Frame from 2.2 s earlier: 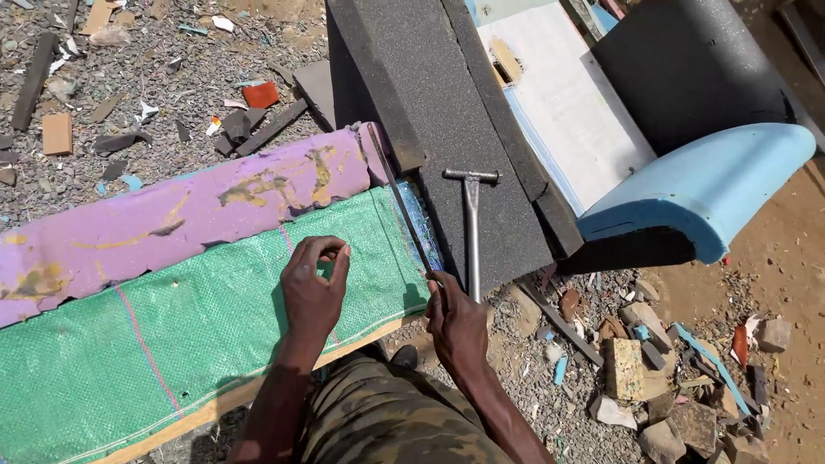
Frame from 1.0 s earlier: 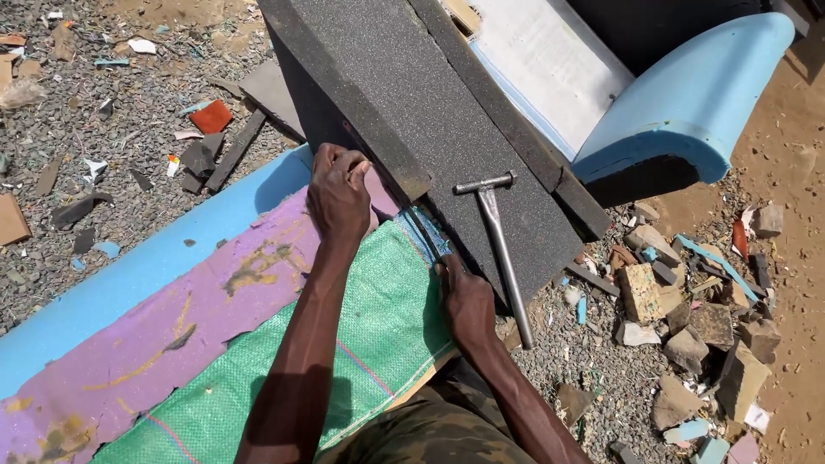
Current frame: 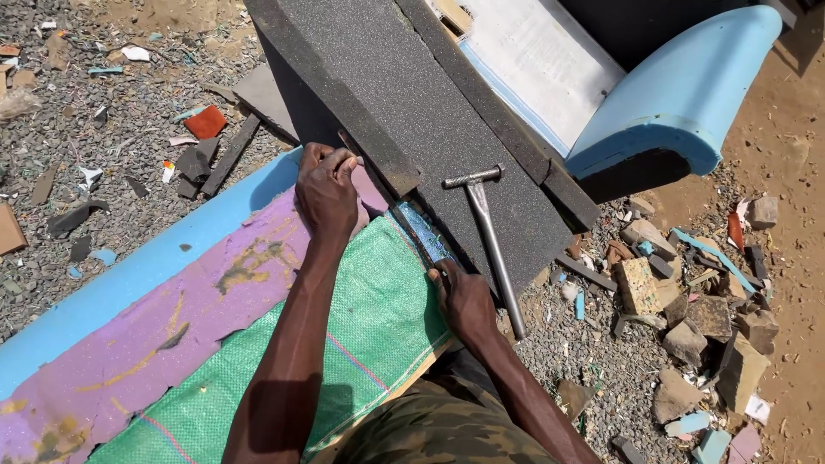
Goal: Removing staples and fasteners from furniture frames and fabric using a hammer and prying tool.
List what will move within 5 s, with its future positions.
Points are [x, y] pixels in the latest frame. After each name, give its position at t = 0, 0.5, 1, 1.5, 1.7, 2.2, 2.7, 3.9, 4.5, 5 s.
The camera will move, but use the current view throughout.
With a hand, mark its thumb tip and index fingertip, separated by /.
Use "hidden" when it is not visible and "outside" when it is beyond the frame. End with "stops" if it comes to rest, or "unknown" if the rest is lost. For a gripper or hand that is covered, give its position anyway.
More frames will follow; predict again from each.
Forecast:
thin metal hacksaw blade: [388, 206] [387, 208] [384, 210] [385, 214] [357, 171] [349, 168] [367, 200] [304, 189] [351, 175] [361, 190]
thin purple foam flap: [357, 191] [354, 186] [355, 188] [356, 188] [351, 195] [347, 196] [330, 210] [330, 210] [351, 203] [349, 199]
left hand: [350, 160]/[352, 165] [348, 160]/[350, 162] [349, 158]/[350, 160] [347, 156]/[347, 156] [347, 157]/[347, 158] [341, 157]/[341, 157] [305, 162]/[311, 162] [337, 190]/[347, 211] [347, 197]/[348, 188] [345, 192]/[343, 172]
right hand: [429, 273]/[434, 278] [426, 276]/[431, 285] [425, 277]/[431, 290] [422, 280]/[430, 295] [401, 243]/[408, 258] [394, 242]/[401, 257] [408, 269]/[409, 287] [386, 282]/[371, 286] [393, 238]/[398, 253] [409, 246]/[407, 266]

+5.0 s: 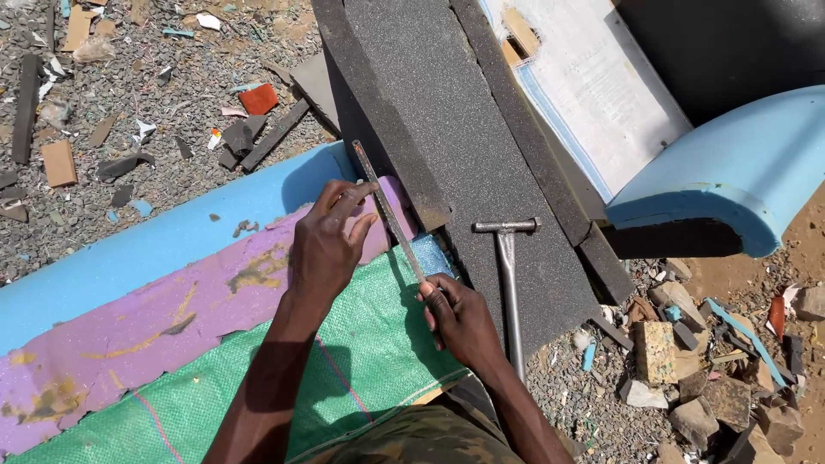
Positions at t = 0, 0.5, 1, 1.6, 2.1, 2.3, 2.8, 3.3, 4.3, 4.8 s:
thin metal hacksaw blade: [391, 217] [369, 143] [386, 181] [374, 186] [376, 189] [371, 188] [365, 175] [364, 180] [363, 201] [367, 233]
thin purple foam flap: [379, 224] [379, 224] [378, 218] [375, 216] [377, 218] [374, 219] [374, 218] [375, 217] [374, 221] [362, 227]
left hand: [373, 218]/[376, 198] [395, 196]/[381, 209] [377, 212]/[382, 208] [380, 207]/[374, 211] [380, 209]/[374, 212] [379, 209]/[373, 213] [381, 208]/[373, 212] [379, 208]/[372, 212] [373, 205]/[369, 208] [360, 204]/[361, 207]
right hand: [426, 284]/[420, 303] [422, 262]/[414, 231] [414, 255]/[405, 266] [408, 255]/[409, 277] [411, 260]/[413, 280] [403, 260]/[409, 281] [397, 253]/[403, 272] [398, 256]/[399, 277] [393, 270]/[392, 293] [396, 301]/[394, 324]

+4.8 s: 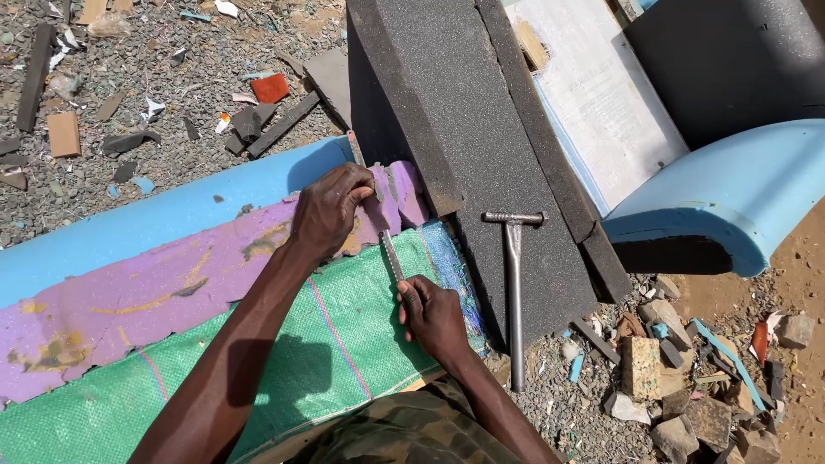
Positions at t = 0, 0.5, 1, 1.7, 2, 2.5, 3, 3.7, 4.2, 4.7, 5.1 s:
thin metal hacksaw blade: [378, 214] [373, 232] [373, 251] [347, 200] [357, 252] [352, 247] [338, 225] [350, 264] [340, 267] [324, 250] [300, 200]
thin purple foam flap: [374, 208] [360, 213] [363, 212] [347, 216] [336, 215] [323, 220] [322, 221] [305, 220] [283, 228] [291, 226] [316, 219]
left hand: [373, 185]/[373, 188] [357, 189]/[357, 189] [363, 181]/[360, 185] [337, 191]/[337, 189] [321, 197]/[321, 199] [308, 201]/[308, 204] [302, 202]/[303, 204] [278, 207]/[281, 207] [259, 208]/[261, 209] [266, 199]/[264, 198] [299, 177]/[308, 189]
right hand: [401, 282]/[397, 305] [398, 302]/[396, 325] [394, 317]/[393, 338] [376, 269]/[374, 293] [384, 320]/[386, 343] [379, 315]/[381, 341] [367, 301]/[369, 325] [375, 334]/[380, 361] [370, 336]/[374, 362] [354, 323]/[361, 346] [334, 275]/[341, 299]

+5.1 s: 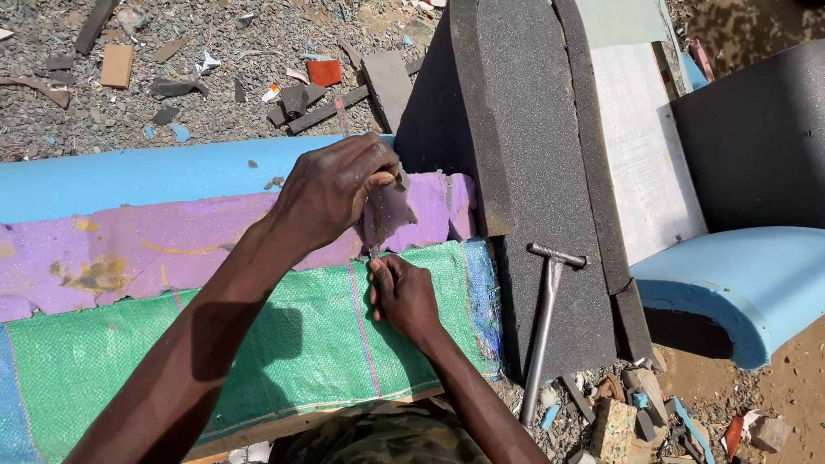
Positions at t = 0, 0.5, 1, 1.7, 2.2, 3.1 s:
thin metal hacksaw blade: [360, 186] [350, 189] [348, 205] [346, 238] [347, 242] [326, 190]
thin purple foam flap: [388, 209] [380, 202] [370, 203] [319, 210] [305, 226] [243, 233]
left hand: [384, 165]/[388, 179] [379, 162]/[380, 153] [372, 162]/[375, 156] [301, 182]/[303, 179] [272, 202]/[276, 207] [208, 200]/[214, 205]
right hand: [373, 266]/[373, 290] [369, 263]/[366, 286] [366, 278]/[363, 303] [365, 310]/[365, 335] [367, 318]/[368, 338] [342, 267]/[340, 291]

